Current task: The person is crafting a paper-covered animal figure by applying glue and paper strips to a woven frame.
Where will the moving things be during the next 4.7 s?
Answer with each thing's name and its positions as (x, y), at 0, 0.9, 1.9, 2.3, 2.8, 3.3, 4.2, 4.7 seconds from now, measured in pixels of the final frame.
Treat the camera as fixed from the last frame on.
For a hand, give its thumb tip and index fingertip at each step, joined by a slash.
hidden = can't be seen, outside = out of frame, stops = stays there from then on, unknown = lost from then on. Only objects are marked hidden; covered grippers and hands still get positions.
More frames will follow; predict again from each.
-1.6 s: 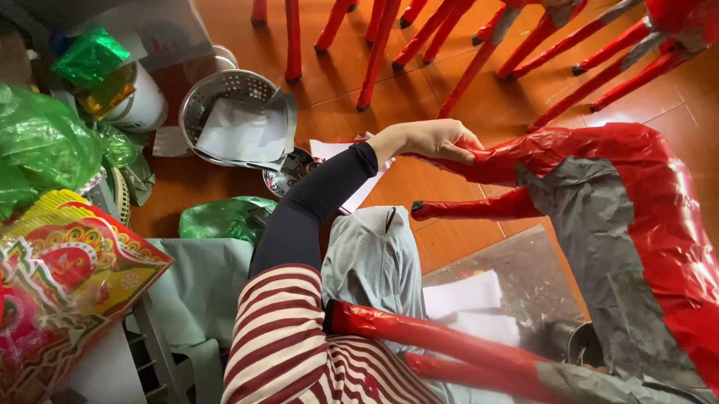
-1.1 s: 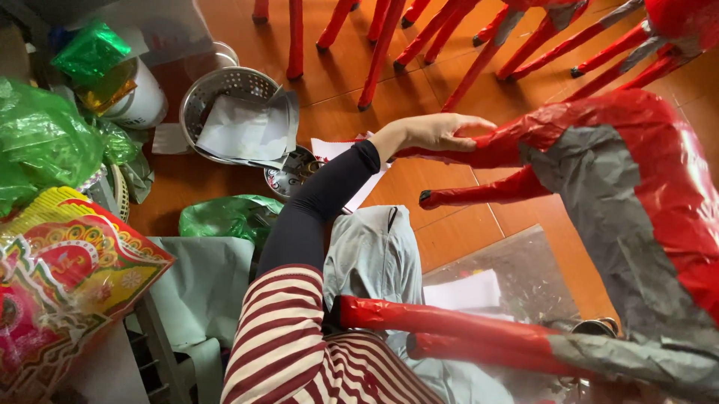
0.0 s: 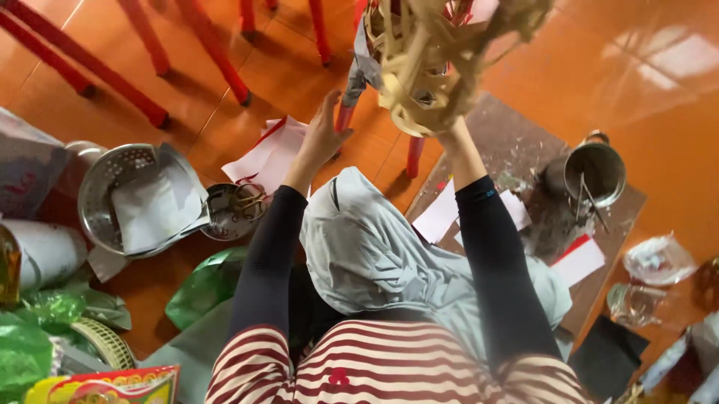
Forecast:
woven bamboo animal figure partly covered in red and grey paper: (410, 56) (504, 70) (544, 11) stops
thin glue brush stick: (581, 193) (581, 193) (581, 193) (584, 192) (560, 192) (478, 229) (453, 268) (466, 201)
red paper strip with white back: (438, 213) (438, 213) (438, 213) (438, 213) (435, 209) (425, 211) (426, 201) (428, 220)
left hand: (352, 129)/(341, 90) (345, 122)/(344, 106) (416, 229)/(409, 212) (415, 227)/(412, 217) (417, 222)/(411, 219) (418, 228)/(420, 225) (415, 217)/(424, 219) (417, 238)/(426, 238)
right hand: (414, 104)/(420, 92) (413, 129)/(421, 101) (466, 219)/(464, 229) (571, 217)/(579, 202) (537, 225)/(539, 221) (470, 247)/(470, 229) (452, 298)/(448, 284) (456, 238)/(459, 221)

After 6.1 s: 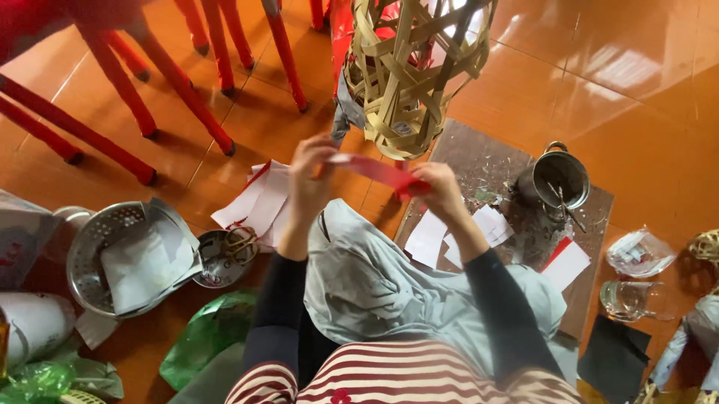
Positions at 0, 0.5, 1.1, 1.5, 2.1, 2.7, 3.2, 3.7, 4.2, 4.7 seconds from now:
woven bamboo animal figure partly covered in red and grey paper: (399, 62) (399, 62) (399, 62) (399, 62) (399, 62) (399, 62) (362, 81) (366, 96) (244, 117) (244, 117)
red paper strip with white back: (376, 171) (329, 102) (334, 93) (331, 90) (325, 57) (334, 100) stops
left hand: (339, 159)/(336, 150) (312, 85)/(320, 85) (323, 78)/(326, 81) (323, 80)/(316, 66) (319, 71)/(322, 46) (309, 67)/(337, 67) (331, 127)/(328, 103) (329, 130)/(324, 102) (386, 231)/(382, 229) (396, 259)/(390, 251)
right hand: (402, 191)/(406, 183) (416, 100)/(410, 98) (419, 85)/(412, 85) (400, 82)/(409, 76) (386, 102)/(392, 74) (425, 66)/(423, 41) unknown

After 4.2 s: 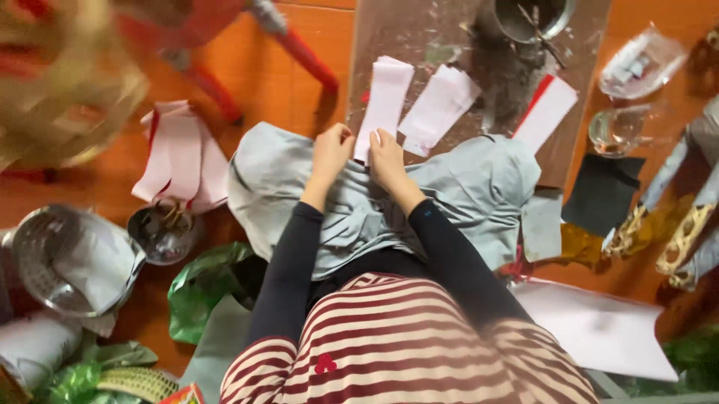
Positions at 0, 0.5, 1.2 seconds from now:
thin glue brush stick: (536, 25) (536, 25) (510, 54)
left hand: (351, 135)/(347, 132) (374, 157)/(365, 151) (371, 150)/(363, 149)
right hand: (374, 152)/(372, 130) (492, 72)/(488, 68) (492, 98)/(493, 84)

